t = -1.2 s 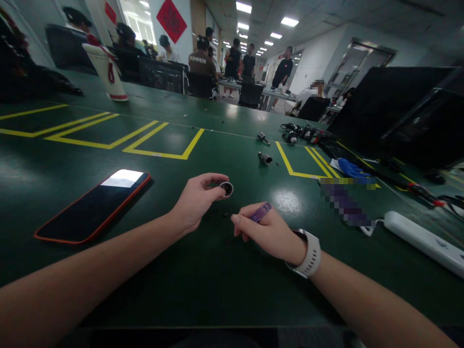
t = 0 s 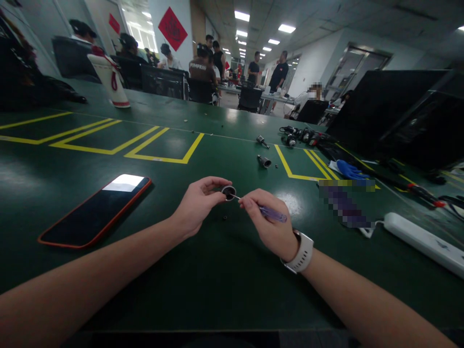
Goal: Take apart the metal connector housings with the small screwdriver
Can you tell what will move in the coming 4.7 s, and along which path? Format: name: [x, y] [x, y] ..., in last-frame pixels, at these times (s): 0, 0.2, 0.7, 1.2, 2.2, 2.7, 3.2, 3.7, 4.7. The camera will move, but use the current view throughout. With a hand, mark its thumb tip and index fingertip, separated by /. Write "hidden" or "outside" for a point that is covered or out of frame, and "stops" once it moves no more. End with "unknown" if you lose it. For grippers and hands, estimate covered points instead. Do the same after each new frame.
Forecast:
small purple-handled screwdriver: [264, 210] [261, 213] [253, 224] [253, 224] [255, 218] [259, 219] [255, 208] [255, 205] [257, 205]
metal connector housing: [228, 192] [228, 194] [226, 194] [226, 194] [226, 194] [226, 193] [224, 191] [225, 192] [229, 204]
right hand: [245, 202]/[240, 210] [242, 206]/[238, 212] [236, 217]/[229, 219] [235, 217]/[229, 219] [236, 212]/[231, 215] [239, 209]/[236, 218] [236, 203]/[236, 220] [237, 199]/[235, 213] [237, 200]/[236, 214]

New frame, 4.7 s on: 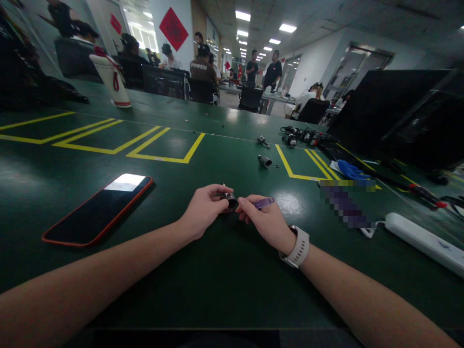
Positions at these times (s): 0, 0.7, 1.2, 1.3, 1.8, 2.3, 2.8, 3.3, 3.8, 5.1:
small purple-handled screwdriver: [257, 204] [256, 205] [262, 209] [261, 210] [255, 218] [258, 221] [251, 210] [285, 206] [270, 216] [271, 200]
metal connector housing: [230, 203] [224, 188] [228, 191] [228, 192] [227, 195] [227, 194] [198, 170] [218, 178] [225, 198] [226, 201]
left hand: [234, 203]/[236, 192] [224, 187]/[227, 180] [232, 192]/[232, 181] [233, 193]/[233, 182] [231, 192]/[234, 185] [229, 191]/[233, 184] [204, 175]/[204, 163] [228, 186]/[225, 171] [241, 206]/[234, 200] [238, 204]/[234, 205]
right hand: [238, 199]/[236, 213] [239, 198]/[239, 213] [243, 201]/[238, 208] [242, 203]/[237, 208] [237, 212]/[231, 212] [239, 215]/[233, 217] [237, 205]/[234, 210] [262, 194]/[254, 200] [246, 208]/[244, 216] [250, 194]/[250, 202]

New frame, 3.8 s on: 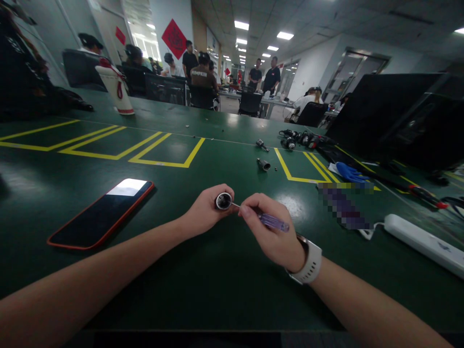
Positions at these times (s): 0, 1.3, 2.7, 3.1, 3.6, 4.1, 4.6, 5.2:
small purple-handled screwdriver: [265, 218] [267, 202] [268, 199] [264, 207] [270, 202] [263, 212] [263, 204] [259, 217]
left hand: [239, 209]/[232, 203] [236, 207]/[232, 208] [235, 210]/[232, 211] [234, 210]/[233, 215] [236, 210]/[233, 208] stops
right hand: [242, 210]/[241, 218] [247, 197]/[247, 205] [249, 194]/[250, 203] [242, 203]/[244, 213] [249, 195]/[248, 204] [241, 206]/[239, 212] [247, 195]/[247, 203] [240, 209]/[236, 216]

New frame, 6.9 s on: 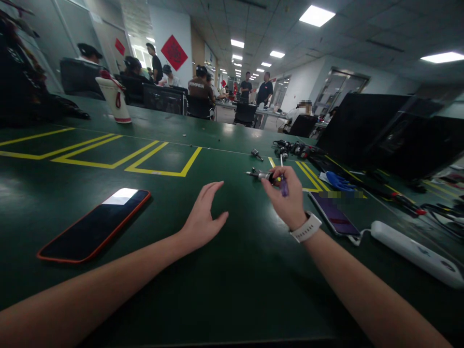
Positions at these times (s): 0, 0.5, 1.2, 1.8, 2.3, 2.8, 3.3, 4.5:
small purple-handled screwdriver: [283, 182] [274, 175] [267, 171] [253, 193] [252, 206] [260, 216] [270, 212] [269, 228]
metal connector housing: [271, 178] [296, 171] [296, 177] stops
metal connector housing: [254, 173] [254, 173] [255, 171] [238, 190] [250, 205] [242, 212] [237, 214] [228, 223]
left hand: [226, 212]/[227, 184] [233, 220]/[239, 202] [234, 220]/[239, 205] [231, 215]/[238, 200] [246, 217]/[253, 196] [233, 219]/[242, 206] [229, 222]/[237, 210] [235, 225]/[232, 227]
right hand: [265, 180]/[272, 178] [297, 166]/[302, 164] [258, 170]/[261, 169] [245, 199]/[243, 189] [253, 218]/[246, 202] [255, 217]/[253, 213] [256, 213]/[259, 212] [252, 228]/[251, 232]

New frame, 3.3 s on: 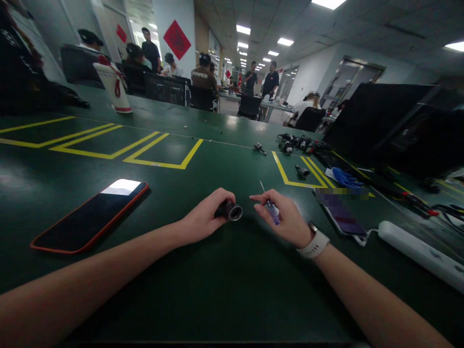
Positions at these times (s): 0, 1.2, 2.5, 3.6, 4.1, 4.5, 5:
small purple-handled screwdriver: [271, 209] [269, 226] [268, 221] [267, 227] [266, 220] [269, 236] [267, 221]
metal connector housing: [233, 211] [224, 220] [222, 215] [223, 217] [223, 219] [227, 228] [225, 225]
left hand: [227, 217]/[236, 206] [234, 221]/[230, 223] [236, 222]/[230, 220] [233, 223]/[229, 223] [233, 226]/[229, 226] [229, 230]/[231, 232] [235, 230]/[232, 230]
right hand: [256, 209]/[259, 208] [250, 226]/[249, 230] [254, 219]/[255, 222] [253, 225]/[251, 227] [254, 218]/[254, 222] [252, 234]/[251, 243] [253, 219]/[254, 223]

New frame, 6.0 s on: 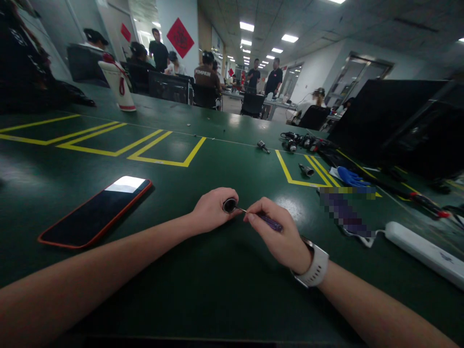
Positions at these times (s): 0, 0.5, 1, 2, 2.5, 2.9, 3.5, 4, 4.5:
small purple-handled screwdriver: [265, 218] [269, 210] [266, 214] [268, 216] [282, 212] [265, 219] [262, 222] [308, 160] hidden
metal connector housing: [229, 205] [228, 204] [229, 209] [226, 205] [223, 196] [241, 212] [246, 211] [296, 161] [296, 169]
left hand: [239, 211]/[235, 209] [237, 209]/[233, 208] [238, 212]/[233, 213] [239, 210]/[232, 210] [247, 201]/[235, 201] [260, 217]/[260, 220] [255, 214]/[259, 202] [245, 209]/[245, 194] [247, 217]/[247, 211]
right hand: [249, 215]/[247, 221] [253, 206]/[250, 212] [249, 214]/[248, 219] [252, 213]/[250, 217] [269, 210]/[260, 205] [239, 238]/[248, 216] [250, 228]/[245, 216] [294, 166]/[301, 157] [298, 171]/[300, 165]

